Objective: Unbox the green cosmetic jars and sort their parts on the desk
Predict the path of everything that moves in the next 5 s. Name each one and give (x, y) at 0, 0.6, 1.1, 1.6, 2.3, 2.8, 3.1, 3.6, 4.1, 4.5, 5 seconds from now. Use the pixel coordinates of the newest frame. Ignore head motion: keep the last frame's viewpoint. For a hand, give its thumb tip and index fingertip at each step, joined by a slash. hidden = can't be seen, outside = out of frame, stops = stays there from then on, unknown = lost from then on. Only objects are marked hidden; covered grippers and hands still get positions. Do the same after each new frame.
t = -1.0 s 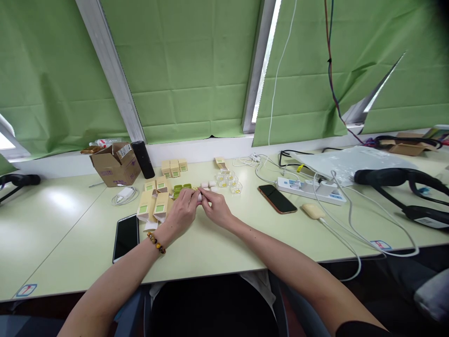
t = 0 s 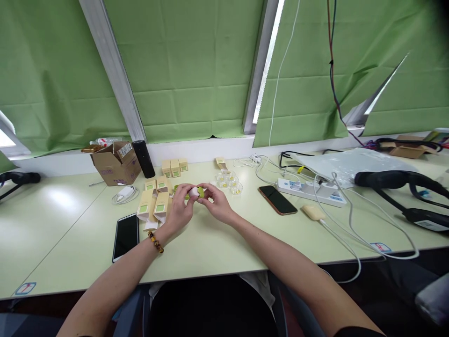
white inner jar: (194, 192) (182, 182) (182, 182) (186, 184) (204, 193) (216, 160) (207, 171) (210, 176) stops
green jar shell: (201, 192) (200, 195) (195, 211) (196, 210) (196, 210) (196, 210) (196, 210) (196, 210) (196, 210) (195, 210) (203, 191)
left hand: (195, 194)/(196, 189) (180, 182)/(182, 178) (180, 182)/(184, 179) (185, 185)/(186, 179) (199, 202)/(194, 187) (194, 198)/(195, 196) (193, 197)/(195, 196) (193, 198)/(197, 197) (189, 195)/(193, 194) (182, 190)/(185, 190) (185, 189)/(186, 188)
right hand: (198, 199)/(197, 188) (201, 202)/(203, 191) (204, 216)/(197, 207) (201, 202)/(202, 189) (209, 197)/(208, 192) (216, 161)/(218, 157) (209, 173)/(207, 169) (213, 178)/(210, 175) (214, 166)/(209, 166) (197, 208)/(193, 193) (204, 193)/(201, 192)

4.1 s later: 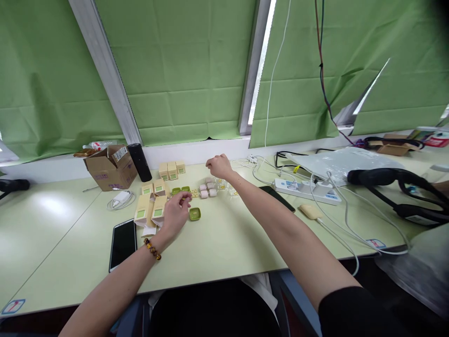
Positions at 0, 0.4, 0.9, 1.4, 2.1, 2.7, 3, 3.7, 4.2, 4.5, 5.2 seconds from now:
green jar shell: (194, 214) (194, 213) (202, 194) (204, 196) (202, 200) (200, 201) (200, 199) (200, 200) (200, 202) stops
left hand: (188, 198)/(191, 197) (181, 193)/(183, 193) (183, 192)/(184, 191) (197, 202)/(196, 194) (195, 202)/(196, 200) (193, 202)/(196, 203) (194, 203)/(194, 198) (195, 205)/(198, 193) (197, 206)/(201, 195) stops
right hand: (211, 168)/(207, 167) (196, 211)/(192, 196) (203, 195)/(199, 194) (209, 190)/(202, 197) (206, 194)/(199, 201) (204, 197)/(198, 203) (205, 195)/(198, 200) (197, 205)/(198, 193) (205, 200)/(202, 201) (204, 200)/(203, 204) (207, 195)/(204, 196)

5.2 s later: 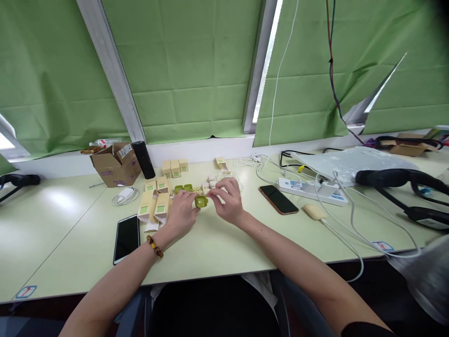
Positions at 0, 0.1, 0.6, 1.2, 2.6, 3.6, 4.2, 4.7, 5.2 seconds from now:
green jar shell: (201, 201) (204, 208) (205, 212) (204, 210) (184, 183) (186, 175) (187, 178) stops
small gold ring: (206, 195) (206, 182) hidden hidden hidden hidden hidden hidden hidden
left hand: (197, 207)/(201, 196) (201, 212)/(205, 203) (203, 215)/(205, 209) (202, 216)/(206, 208) (180, 185)/(195, 184) (189, 180)/(185, 176) unknown
right hand: (209, 193)/(205, 194) (208, 184)/(205, 186) (199, 181)/(197, 182) (199, 183)/(197, 181) (213, 215)/(208, 211) stops

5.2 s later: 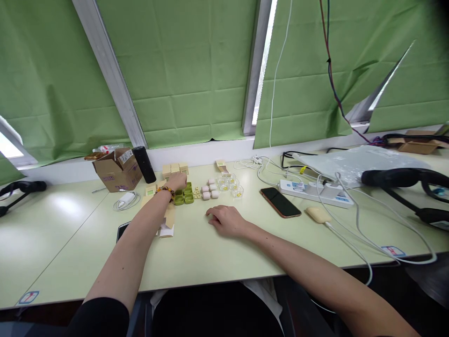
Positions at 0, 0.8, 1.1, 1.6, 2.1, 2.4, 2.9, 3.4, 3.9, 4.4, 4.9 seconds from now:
small tan carton with green label: (176, 173) (176, 173) (176, 173) (176, 173) (176, 174) (179, 172) (204, 203) (205, 210) (205, 206) stops
left hand: (188, 187)/(186, 183) (165, 178)/(165, 175) (165, 178)/(165, 175) (176, 176)/(176, 170) (175, 179)/(178, 173) (178, 174)/(180, 167) (201, 204)/(202, 198) (202, 216)/(198, 201) (199, 205)/(199, 200) (205, 213)/(197, 199) (193, 213)/(200, 207)
right hand: (212, 220)/(208, 217) (213, 220)/(209, 218) (213, 220)/(209, 218) (213, 221)/(209, 218) (212, 220)/(208, 218) (212, 220)/(208, 218) (216, 217)/(213, 206) (209, 219)/(206, 203) (212, 209)/(209, 200) (212, 209)/(212, 203) (211, 212)/(209, 198)

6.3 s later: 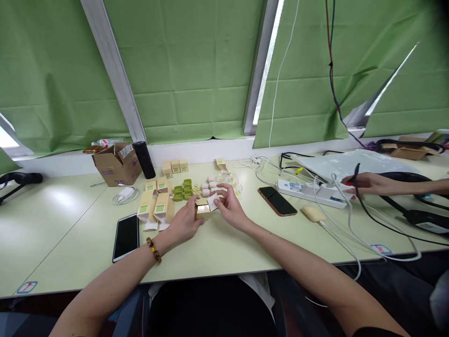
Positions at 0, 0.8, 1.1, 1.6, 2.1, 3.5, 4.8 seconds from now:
small tan carton with green label: (203, 209) (206, 206) (205, 208) (204, 210) (207, 209) (195, 187) (201, 189)
green jar with clear lid: hidden hidden (206, 205) (206, 206) hidden (212, 215) (212, 215)
left hand: (202, 219)/(200, 199) (203, 216)/(204, 197) (203, 216)/(203, 195) (204, 217)/(205, 194) (204, 217)/(211, 199) (186, 190)/(189, 181) (199, 197)/(198, 186)
right hand: (214, 199)/(217, 188) (216, 203)/(207, 202) (215, 204)/(209, 204) (213, 209)/(209, 204) (212, 207)/(212, 211) (212, 202)/(210, 199) (207, 188)/(203, 194)

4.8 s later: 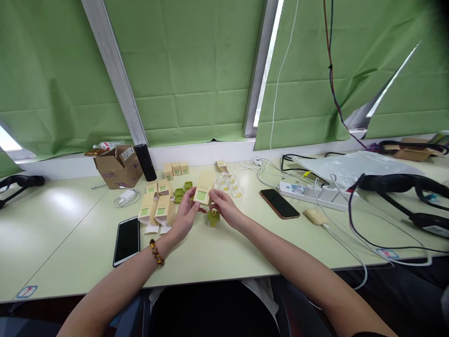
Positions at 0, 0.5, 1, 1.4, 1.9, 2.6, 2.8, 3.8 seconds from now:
small tan carton with green label: (203, 192) (201, 194) (202, 195) (203, 195) (209, 195) (196, 187) (210, 206) (207, 192)
left hand: (200, 200)/(199, 188) (201, 205)/(195, 193) (205, 209)/(197, 192) (197, 202)/(197, 190) (205, 205)/(201, 197) (192, 196)/(188, 197) (192, 205)/(191, 205) (201, 197)/(197, 200)
right hand: (209, 191)/(204, 197) (206, 197)/(202, 195) (208, 193)/(204, 195) (209, 192)/(205, 194) (208, 193)/(211, 188) (222, 185)/(217, 192) (221, 185)/(219, 188) (210, 190)/(210, 192)

